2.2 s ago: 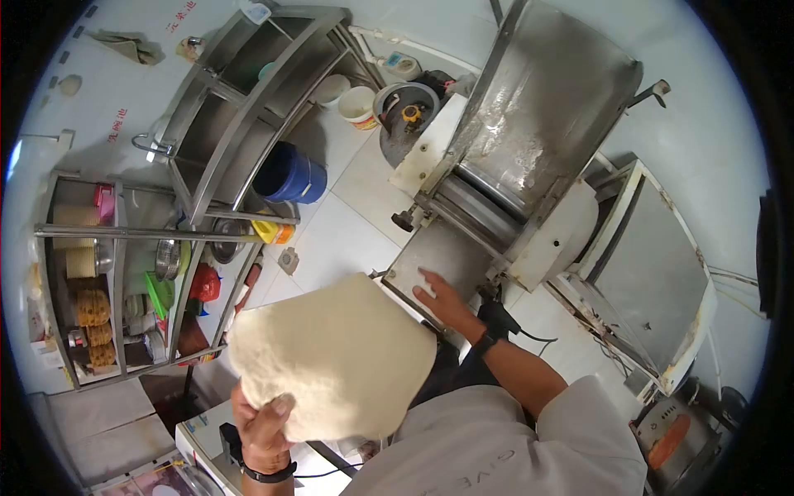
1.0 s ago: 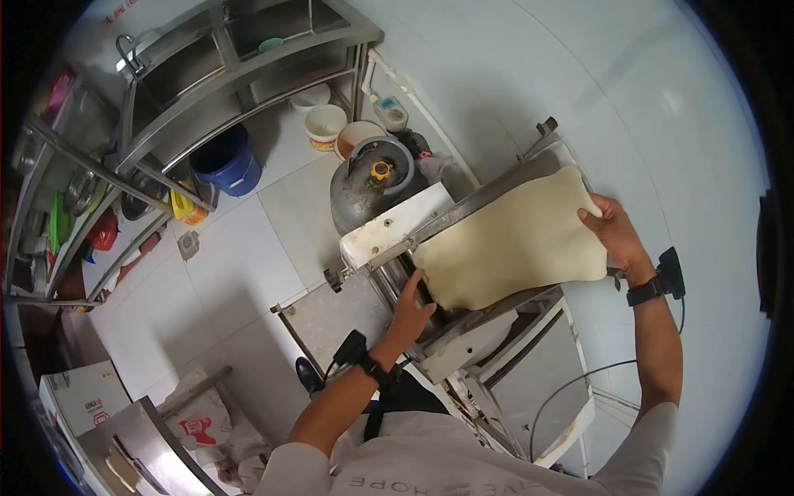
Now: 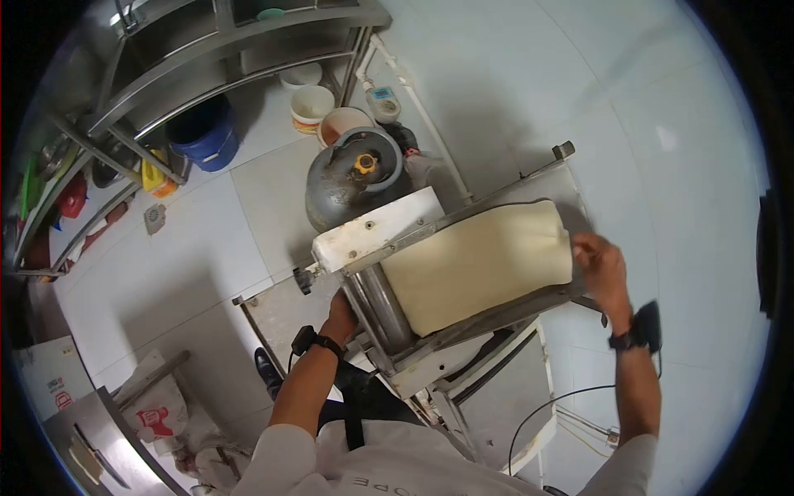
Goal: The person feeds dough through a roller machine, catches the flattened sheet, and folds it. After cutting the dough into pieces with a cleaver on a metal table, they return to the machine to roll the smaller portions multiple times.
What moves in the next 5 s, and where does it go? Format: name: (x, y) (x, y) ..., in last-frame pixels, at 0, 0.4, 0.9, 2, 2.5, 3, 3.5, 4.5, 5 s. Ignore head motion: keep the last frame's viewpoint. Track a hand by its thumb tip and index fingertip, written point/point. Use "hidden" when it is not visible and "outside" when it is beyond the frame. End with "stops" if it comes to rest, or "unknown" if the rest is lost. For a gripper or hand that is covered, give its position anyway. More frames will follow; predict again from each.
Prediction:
pale dough sheet: (479, 264) (468, 266) (460, 272) (418, 283) (337, 319) (314, 331) (296, 346) (248, 369) hidden
left hand: (348, 283)/(362, 278) (362, 289)/(370, 282) (345, 303)/(358, 299) (297, 343)/(293, 325) (264, 367)/(261, 343) (236, 390)/(231, 364) (206, 417)/(202, 388) (140, 460)/(130, 440) unknown
right hand: (580, 251)/(578, 243) (526, 279)/(530, 287) (524, 275)/(528, 287) (527, 271)/(529, 283) (527, 271)/(529, 279) (529, 270)/(530, 279) (530, 271)/(530, 282) (328, 405)/(321, 411) unknown

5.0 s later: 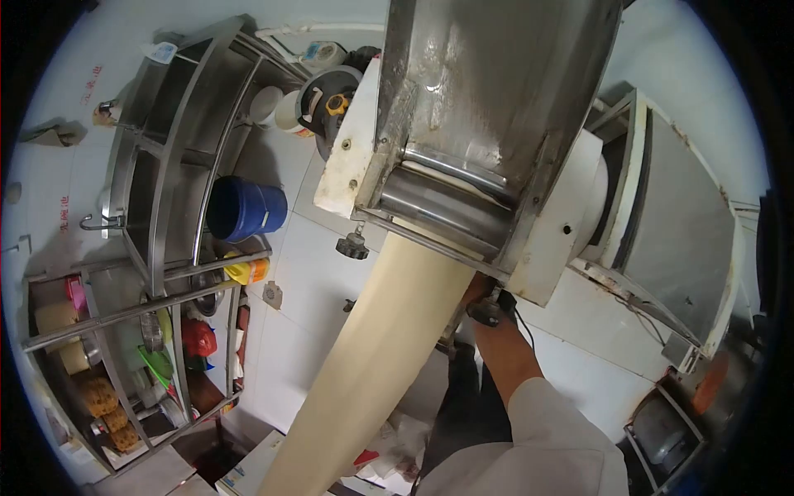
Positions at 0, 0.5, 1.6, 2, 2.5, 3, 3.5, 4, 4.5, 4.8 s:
pale dough sheet: hidden hidden outside (343, 354) (477, 41) (460, 46) (465, 79) (519, 103) (503, 117) (495, 130)

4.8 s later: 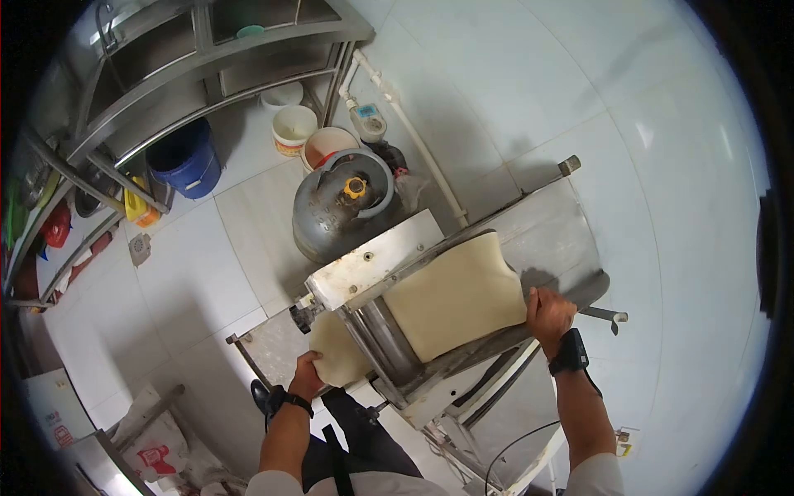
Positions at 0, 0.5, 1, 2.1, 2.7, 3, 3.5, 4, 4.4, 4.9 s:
pale dough sheet: (440, 303) (414, 305) (334, 345) (288, 373) (266, 384) (248, 394) (231, 405) (213, 412) (237, 449) outside
left hand: (319, 357)/(332, 343) (295, 383)/(302, 362) (265, 411)/(269, 385) (200, 471)/(200, 442) outside/(172, 473) outside/(153, 487) unknown
right hand: (535, 290)/(539, 301) (538, 289)/(540, 298) (539, 289)/(541, 297) (540, 288)/(542, 295) (542, 289)/(542, 296) (414, 403)/(413, 408) (363, 381)/(346, 372) (343, 354)/(317, 340) outside (286, 422)/(276, 411)

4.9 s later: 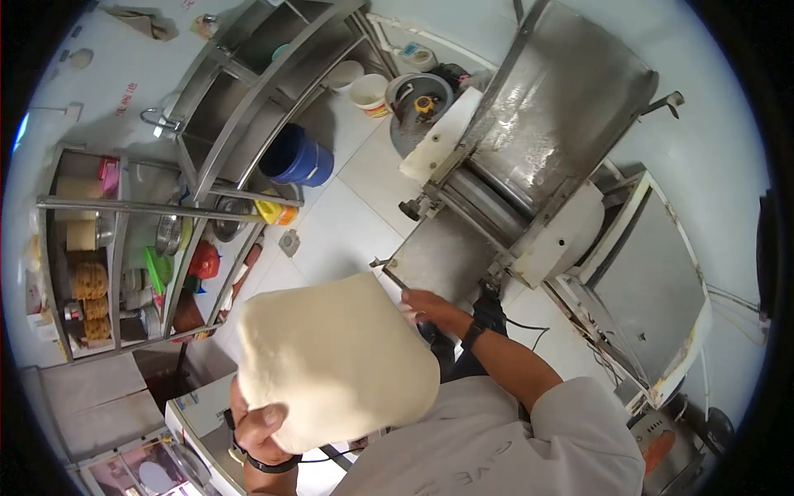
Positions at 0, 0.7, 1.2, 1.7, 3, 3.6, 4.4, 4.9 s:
pale dough sheet: (337, 360) (540, 161) (541, 114) (541, 123) (514, 153) (492, 175) (424, 234) (423, 235)
left hand: (274, 414)/(267, 340) (443, 230)/(440, 206) (482, 212)/(474, 198) (452, 209)/(466, 206) (453, 242)/(463, 232) (437, 266)/(436, 251) (401, 305)/(397, 293) (368, 335)/(367, 312)
right hand: (404, 296)/(401, 294) (605, 84)/(591, 77) (577, 48)/(566, 47) (604, 48)/(592, 37) (585, 110)/(597, 119) stops

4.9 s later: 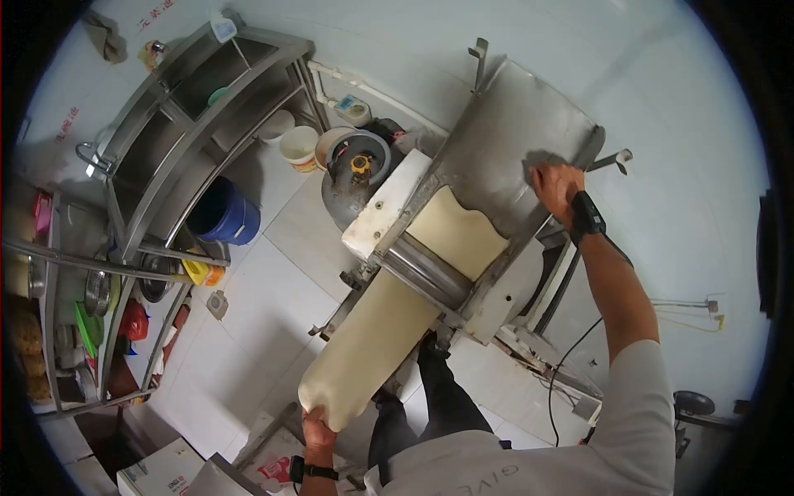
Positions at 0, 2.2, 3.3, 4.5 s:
pale dough sheet: (387, 320) (398, 337) (445, 490) (500, 181)
left hand: (324, 410)/(317, 386) outside outside (428, 305)/(415, 278)
right hand: (535, 170)/(543, 175) (405, 307)/(386, 303) (354, 387)/(337, 390) (542, 115)/(527, 108)

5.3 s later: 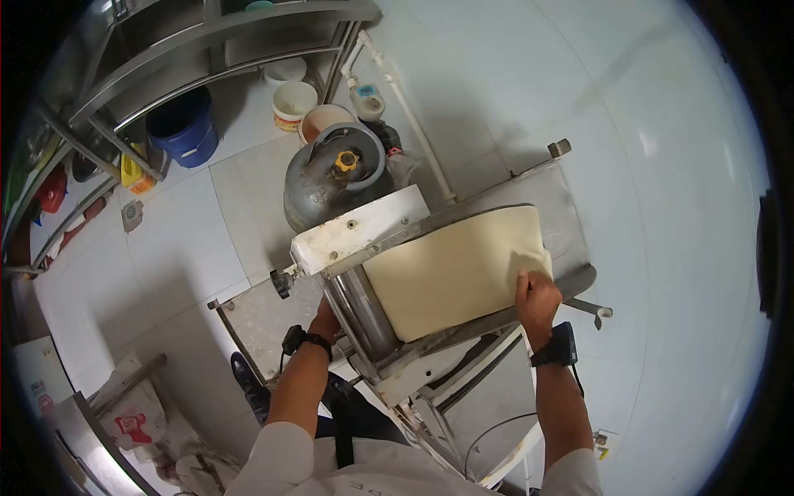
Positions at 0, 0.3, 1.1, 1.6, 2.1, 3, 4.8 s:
pale dough sheet: (457, 270) (451, 274) (427, 282) (399, 290) (327, 320) (283, 342) hidden
left hand: (333, 283)/(348, 280) (336, 304)/(343, 297) (296, 323)/(311, 312) (274, 342)/(278, 325) (243, 366)/(241, 344) (184, 415)/(180, 383) unknown

